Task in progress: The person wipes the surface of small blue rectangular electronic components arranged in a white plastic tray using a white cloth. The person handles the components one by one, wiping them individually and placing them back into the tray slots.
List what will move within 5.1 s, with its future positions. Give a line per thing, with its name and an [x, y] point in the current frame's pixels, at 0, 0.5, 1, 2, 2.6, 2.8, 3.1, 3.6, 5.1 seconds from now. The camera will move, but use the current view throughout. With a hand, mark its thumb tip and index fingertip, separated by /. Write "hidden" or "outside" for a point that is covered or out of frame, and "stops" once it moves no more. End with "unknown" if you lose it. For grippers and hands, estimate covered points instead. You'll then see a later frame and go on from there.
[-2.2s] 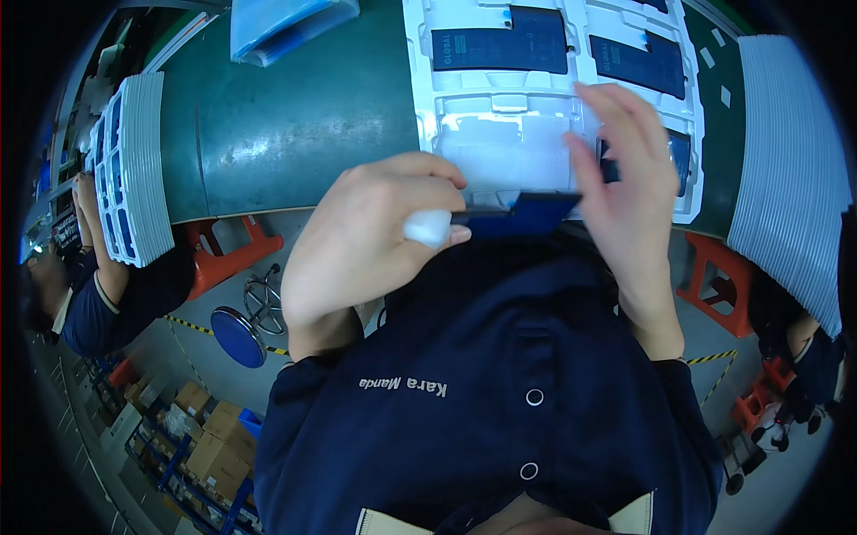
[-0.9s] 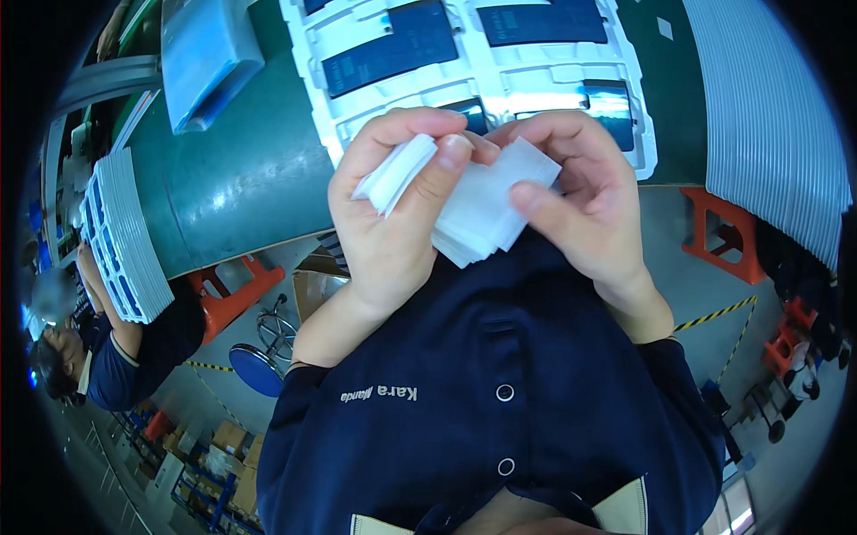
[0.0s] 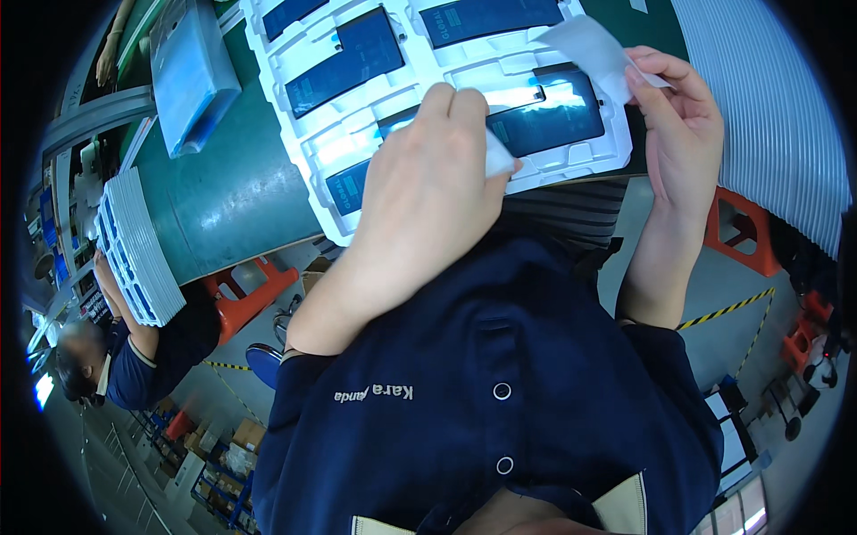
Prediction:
bunch of white foam sheets: [495, 155] [485, 262] [477, 227] [343, 207] [289, 197] [281, 188] [238, 126] [324, 108] [290, 95]
dark blue L-shaped battery: [542, 120] [564, 248] [552, 209] [528, 128] [541, 133] [544, 134] stops
dark blue L-shaped battery: [345, 68] [345, 68] [345, 68] [345, 68] [345, 68] [345, 68] [347, 68] [351, 68] [362, 48]
thin translucent white sheet: [593, 53] [528, 114] [526, 113] hidden hidden hidden hidden hidden hidden
thin translucent white sheet: hidden hidden hidden hidden hidden hidden [242, 107] outside hidden
left hand: [502, 156]/[478, 119] [492, 252]/[483, 238] [494, 226]/[485, 207] [314, 174]/[322, 87] [263, 157]/[271, 120] [251, 145]/[251, 128] [226, 76]/[229, 68] [330, 110]/[314, 82] [311, 97]/[301, 71]
right hand: [639, 72]/[641, 50] [579, 104]/[576, 78] [600, 94]/[604, 43] [535, 117]/[546, 71] [372, 174]/[369, 109] [321, 144]/[327, 98] [288, 65]/[298, 51] outside [408, 31]/outside

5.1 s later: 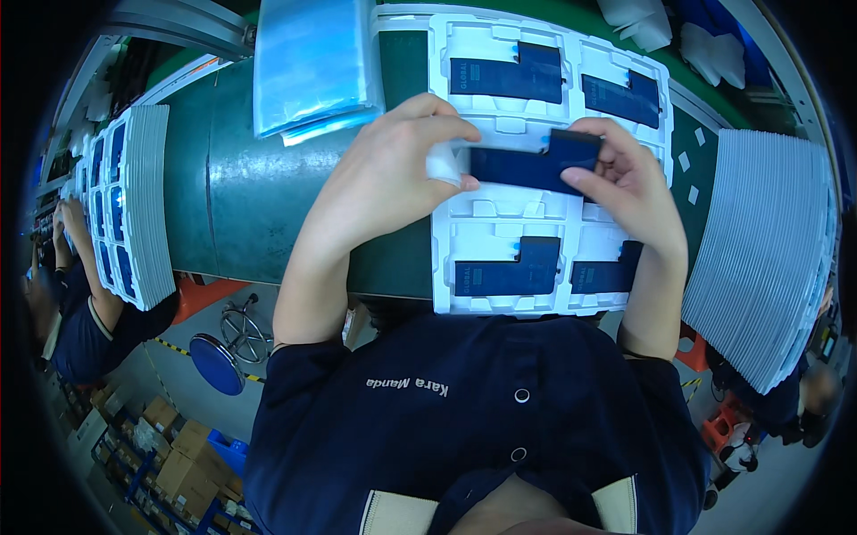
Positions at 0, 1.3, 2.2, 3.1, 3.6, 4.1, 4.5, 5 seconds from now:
bunch of white foam sheets: [446, 162] [426, 159] [499, 151] [587, 185] [573, 269] [573, 251] [575, 219] [559, 151]
dark blue L-shaped battery: [533, 166] [553, 134] [494, 176] stops
dark blue L-shaped battery: [618, 192] [618, 192] [618, 192] [627, 177] [614, 289] [614, 266] [620, 238] [610, 185]
thin translucent white sheet: hidden hidden hidden [668, 143] [616, 176] [618, 177] [623, 177] hidden
left hand: [468, 179]/[468, 146] [456, 160]/[458, 130] [511, 113]/[519, 72] [581, 198]/[576, 173] [566, 272]/[570, 260] [570, 256]/[570, 245] [592, 230]/[581, 216] [599, 104]/[589, 69]
right hand: [570, 174]/[570, 129] [595, 150]/[598, 105] [561, 159]/[557, 134] [683, 154]/[685, 145] [629, 183]/[635, 168] [628, 180]/[638, 173] [659, 172]/[665, 148] [641, 187]/[643, 153]

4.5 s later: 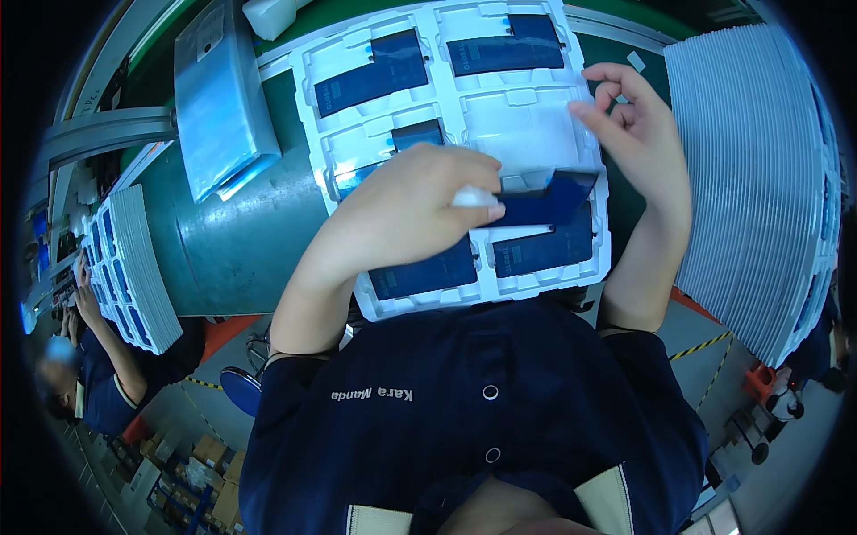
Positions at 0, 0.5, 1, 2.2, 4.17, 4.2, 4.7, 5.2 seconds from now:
bunch of white foam sheets: [473, 199] [394, 144] [407, 110] [331, 93] [370, 113] [372, 113] [462, 54] [459, 110]
dark blue L-shaped battery: [542, 205] [529, 147] stops
dark blue L-shaped battery: [372, 78] [372, 78] hidden [357, 70] [327, 86] stops
dark blue L-shaped battery: [506, 51] [506, 51] [506, 51] [506, 51] [504, 47] [505, 47] [519, 53] [511, 172]
thin translucent white sheet: hidden hidden hidden hidden outside outside outside [497, 36]
left hand: [494, 207]/[483, 193] [409, 78]/[404, 44] [375, 9]/[372, 2] [346, 102]/[329, 90] [485, 94]/[456, 53] [488, 98]/[455, 58] [475, 71]/[459, 53] [474, 133]/[475, 120]
right hand: [577, 114]/[580, 85] [563, 139]/[555, 100] [485, 71]/[470, 60] outside outside outside outside [534, 43]/[536, 29]

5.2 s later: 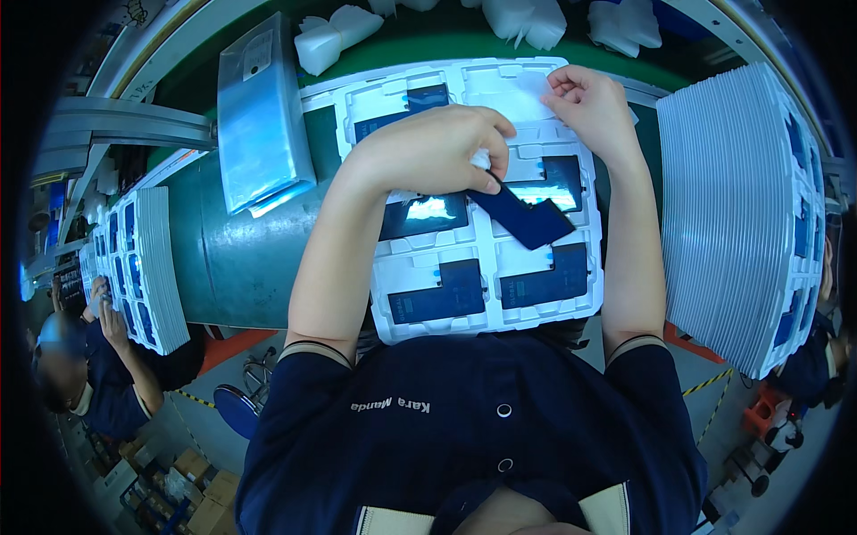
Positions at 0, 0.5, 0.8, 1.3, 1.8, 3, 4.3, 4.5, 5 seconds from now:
bunch of white foam sheets: [481, 159] [437, 136] [430, 109] [425, 78] [337, 66] [188, 91] [173, 157] [273, 288] [347, 278]
dark blue L-shaped battery: [521, 215] [521, 115] [526, 95] [519, 107] [510, 113] [510, 113] [510, 113] [510, 113] hidden
white plastic battery tray: [794, 225] [794, 225] [794, 225] [794, 225] [794, 225] [810, 223] [794, 221] [722, 202] [492, 177]
dark blue L-shaped battery: hidden hidden hidden hidden hidden hidden [780, 329] [680, 324] [436, 292]
dark blue L-shaped battery: hidden hidden hidden hidden hidden hidden [797, 205] [699, 183] [420, 193]
dark blue L-shaped battery: hidden hidden hidden hidden hidden hidden [787, 111] [681, 65] [398, 114]
left hand: [492, 180]/[493, 168] [486, 114]/[483, 109] [474, 64]/[471, 56] [422, 27]/outside outside/[298, 8] [157, 77]/[161, 77] [106, 152]/[109, 112] [262, 250]/[268, 175] [377, 277]/[350, 240]
right hand: [547, 101]/[549, 89] [556, 76]/[555, 55] [552, 85]/[552, 50] [548, 102]/[547, 80] [764, 412]/[780, 403] [806, 411]/[806, 378] [793, 380]/[804, 346] [724, 394]/[747, 348] [531, 310]/[532, 267]

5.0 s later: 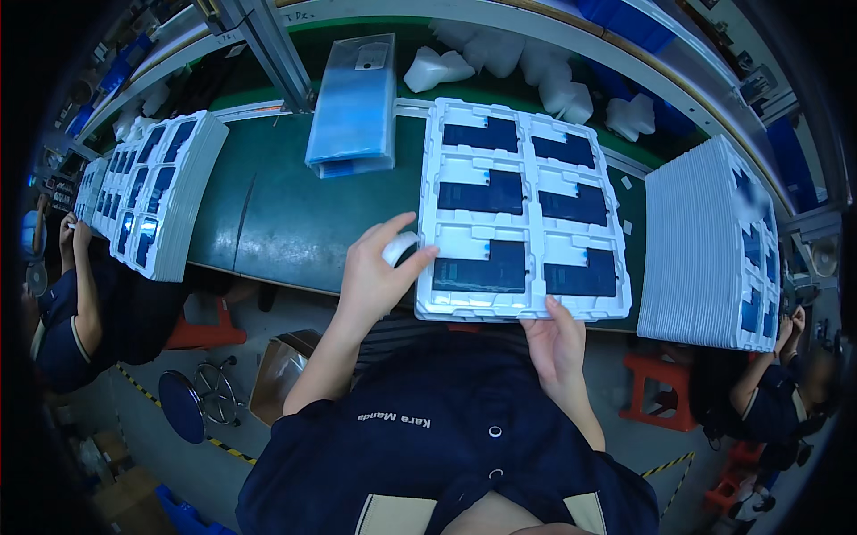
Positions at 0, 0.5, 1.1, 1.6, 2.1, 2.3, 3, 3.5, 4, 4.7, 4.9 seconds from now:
bunch of white foam sheets: [400, 249] [403, 262] [454, 294] [403, 285] [432, 293] [403, 317] [423, 282] [393, 269] [441, 242] [438, 214] [442, 206]
dark blue L-shaped battery: [479, 273] [474, 280] [474, 280] [474, 280] [480, 277] [468, 323] [485, 282] [473, 282] stops
thin translucent white sheet: hidden hidden hidden [480, 252] [520, 237] [473, 277] [468, 267] hidden hidden hidden hidden
left hand: [431, 252]/[413, 218] [427, 274]/[416, 220] [451, 263]/[452, 257] [428, 270]/[436, 246] [439, 300]/[437, 281] [419, 324]/[420, 310] [445, 292]/[442, 280] [414, 258]/[411, 217] [426, 201]/[429, 199] [442, 222]/[437, 196] [446, 217]/[438, 198]
right hand: [552, 300]/[553, 270] [543, 333]/[531, 349] [476, 287]/[475, 279] [514, 262]/[513, 249] [538, 250]/[543, 239] [506, 273]/[511, 261] [509, 285]/[509, 251] [507, 277]/[504, 245] [477, 233]/[475, 223] [538, 166]/[539, 158] [541, 164]/[542, 155]

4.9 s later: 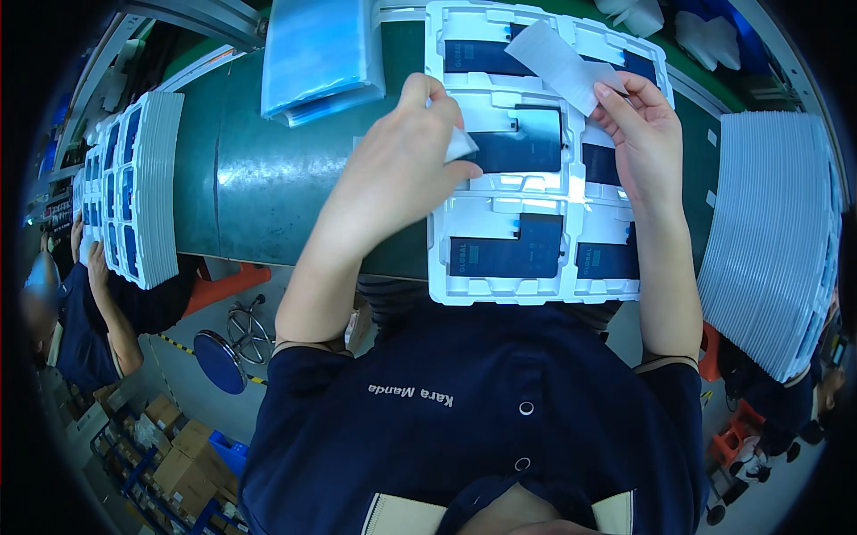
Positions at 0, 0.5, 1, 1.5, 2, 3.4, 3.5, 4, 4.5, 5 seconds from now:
bunch of white foam sheets: [459, 144] [428, 239] [423, 124] [390, 95] [470, 46] [438, 98] [436, 96] [365, 52] [398, 53] [528, 32]
dark blue L-shaped battery: [509, 148] [515, 267] [503, 140] [506, 150] stops
dark blue L-shaped battery: [487, 56] [487, 56] [487, 56] [487, 56] hidden [518, 129] [517, 128] [517, 26] [502, 56] hidden
thin translucent white sheet: [562, 67] [502, 139] hidden hidden hidden hidden hidden hidden hidden hidden
left hand: [465, 161]/[452, 133] [447, 254]/[448, 238] [461, 145]/[454, 135] [452, 75]/[452, 52] outside [461, 125]/[459, 112] [459, 120]/[458, 108] outside outside outside
right hand: [602, 88]/[602, 75] [547, 138]/[546, 121] [562, 112]/[560, 78] [575, 102]/[573, 87] [521, 29]/[510, 27] [534, 52]/[531, 30] [536, 44]/[531, 18] [539, 32]/outside [532, 50]/[531, 16] [575, 23]/[563, 26]

